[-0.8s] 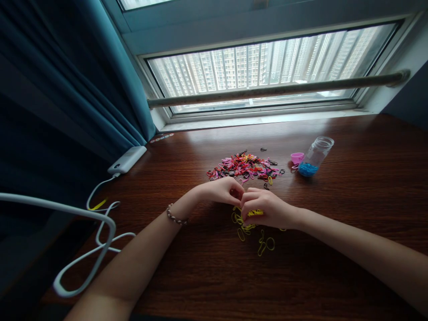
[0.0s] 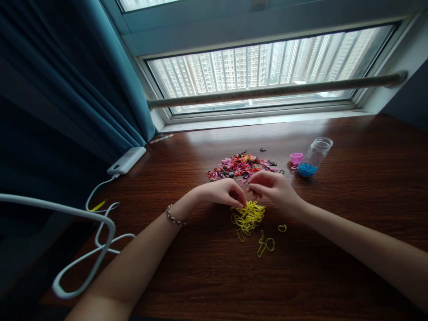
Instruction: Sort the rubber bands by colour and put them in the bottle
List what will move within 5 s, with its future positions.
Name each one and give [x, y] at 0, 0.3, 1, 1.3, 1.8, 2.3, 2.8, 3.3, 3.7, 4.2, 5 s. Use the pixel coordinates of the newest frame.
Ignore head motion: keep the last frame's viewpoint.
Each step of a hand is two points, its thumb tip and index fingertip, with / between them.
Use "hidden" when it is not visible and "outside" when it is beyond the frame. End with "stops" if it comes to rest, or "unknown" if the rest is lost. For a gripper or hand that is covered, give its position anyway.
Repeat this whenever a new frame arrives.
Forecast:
yellow rubber band: [269, 181] [269, 181] [247, 194] hidden hidden hidden hidden hidden hidden hidden hidden
left hand: [242, 210]/[246, 209] [244, 185]/[245, 187] [233, 170]/[238, 165] [235, 174]/[241, 167] [235, 174]/[240, 167] [238, 176]/[246, 170] [234, 173]/[236, 171] [225, 162]/[228, 161] [226, 162]/[228, 163] [233, 169]/[237, 159] [233, 170]/[237, 166]
right hand: [251, 185]/[249, 184] [266, 167]/[263, 162] [249, 192]/[251, 193] [261, 168]/[260, 171] [253, 180]/[251, 184] [262, 172]/[258, 165] [263, 169]/[255, 165] [257, 190]/[250, 188] [251, 198]/[244, 190] [241, 169]/[240, 159] [244, 167]/[238, 163]

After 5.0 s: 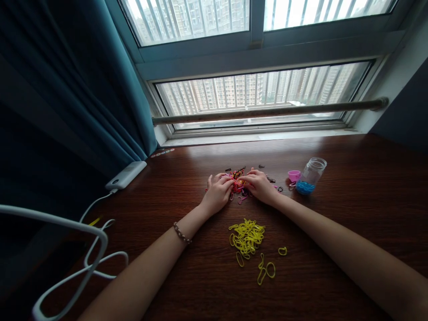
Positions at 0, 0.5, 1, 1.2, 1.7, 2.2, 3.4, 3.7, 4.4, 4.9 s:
yellow rubber band: hidden hidden [245, 178] [246, 178] [251, 174] [253, 171] [261, 230] hidden hidden hidden
left hand: [233, 187]/[237, 184] [233, 191]/[242, 177] [235, 192]/[243, 191] [236, 192]/[240, 192] [239, 194]/[243, 186] [229, 184]/[232, 182] [230, 182]/[231, 183] [248, 207]/[251, 208] [237, 190]/[240, 185] [236, 191]/[242, 187]
right hand: [244, 185]/[238, 180] [243, 184]/[240, 183] [247, 178]/[243, 178] [248, 177]/[246, 177] [254, 173]/[252, 173] [257, 170]/[253, 169] [250, 215]/[242, 220] [253, 176]/[250, 177] [254, 173]/[252, 173] [251, 174]/[250, 174]

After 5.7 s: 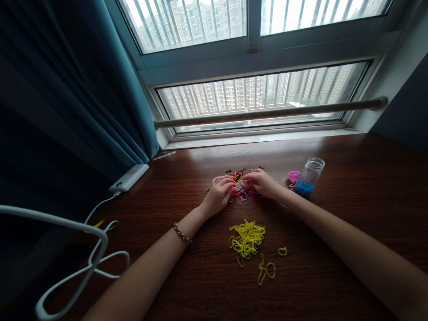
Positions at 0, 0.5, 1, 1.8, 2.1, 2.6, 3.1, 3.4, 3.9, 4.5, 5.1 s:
yellow rubber band: [235, 183] [258, 221] [264, 252] [264, 252] [264, 252] [264, 252] [264, 252] hidden hidden hidden hidden
yellow rubber band: hidden hidden hidden hidden [249, 175] [247, 172] [242, 194] hidden hidden hidden hidden
left hand: [234, 190]/[238, 187] [256, 220]/[258, 220] [243, 195]/[243, 196] [241, 196]/[243, 182] [238, 193]/[240, 180] [222, 180]/[224, 179] [225, 181]/[227, 179] [224, 181]/[226, 180] [227, 182]/[227, 183] [249, 206]/[251, 202] [239, 193]/[238, 182]
right hand: [249, 181]/[242, 182] [251, 175]/[244, 177] [248, 176]/[247, 184] [245, 177]/[248, 188] [248, 176]/[250, 186] [249, 175]/[249, 174] [246, 195]/[243, 191] [249, 204]/[243, 204] [255, 170]/[253, 170] [254, 179]/[251, 177] [258, 172]/[253, 170]

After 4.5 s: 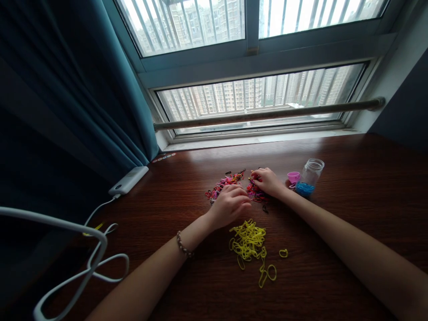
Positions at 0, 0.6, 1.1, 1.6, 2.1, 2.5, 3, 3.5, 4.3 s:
yellow rubber band: hidden hidden [226, 184] [231, 185] [262, 231] hidden hidden hidden hidden
left hand: [249, 207]/[251, 204] [239, 195]/[238, 183] [227, 184]/[227, 183] [233, 187]/[234, 189] [263, 229]/[262, 221] [236, 190]/[237, 181] [237, 191]/[238, 182] [237, 191]/[235, 179] [230, 189]/[232, 188]
right hand: [254, 180]/[251, 179] [257, 173]/[253, 171] [258, 173]/[253, 173] [255, 169]/[256, 173] [256, 172]/[257, 175] [250, 181]/[247, 185] [251, 180]/[246, 183] [255, 171]/[250, 170] [253, 173]/[254, 173]

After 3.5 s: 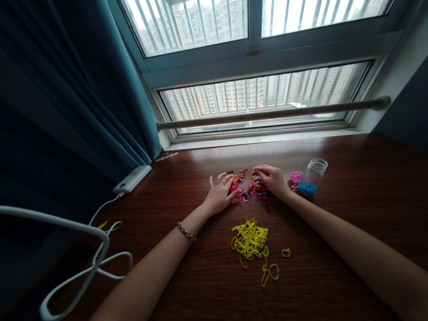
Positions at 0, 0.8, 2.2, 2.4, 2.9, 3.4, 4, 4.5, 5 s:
yellow rubber band: [255, 170] [255, 173] [252, 208] hidden hidden hidden hidden hidden hidden
left hand: [239, 190]/[237, 178] [233, 188]/[234, 188] [235, 190]/[238, 189] [236, 189]/[239, 181] [237, 191]/[238, 184] [231, 187]/[234, 186] [232, 188]/[236, 185] [232, 189]/[238, 184] [250, 212]/[255, 208]
right hand: [257, 171]/[252, 170] [255, 173]/[256, 172] [254, 203]/[248, 204] [250, 203]/[244, 204] [256, 176]/[251, 176] [256, 175]/[257, 173] [258, 168]/[254, 171] [257, 172]/[256, 167] [259, 168]/[256, 168]

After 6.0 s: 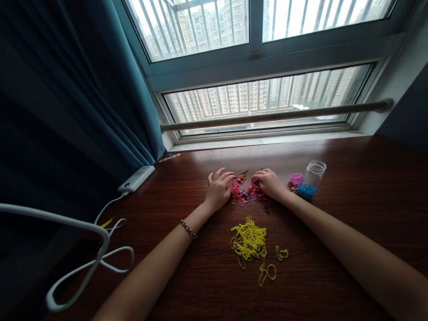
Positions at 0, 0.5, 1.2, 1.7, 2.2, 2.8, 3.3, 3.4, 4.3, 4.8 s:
yellow rubber band: hidden [254, 174] [257, 171] [257, 175] [251, 209] hidden hidden hidden hidden hidden
yellow rubber band: hidden [241, 176] [232, 176] [229, 178] [227, 177] [240, 204] [249, 216] stops
left hand: [234, 183]/[238, 179] [242, 179]/[245, 179] [235, 178]/[232, 175] [231, 179]/[229, 177] [229, 177]/[229, 176] [243, 203]/[243, 205] [235, 189]/[236, 189] stops
right hand: [259, 179]/[252, 179] [263, 175]/[253, 175] [259, 170]/[257, 170] [257, 169]/[257, 173] [251, 204]/[243, 202] [255, 185]/[255, 183] [256, 176]/[255, 175] [256, 176]/[255, 173] [254, 178]/[254, 176] [253, 180]/[251, 177]

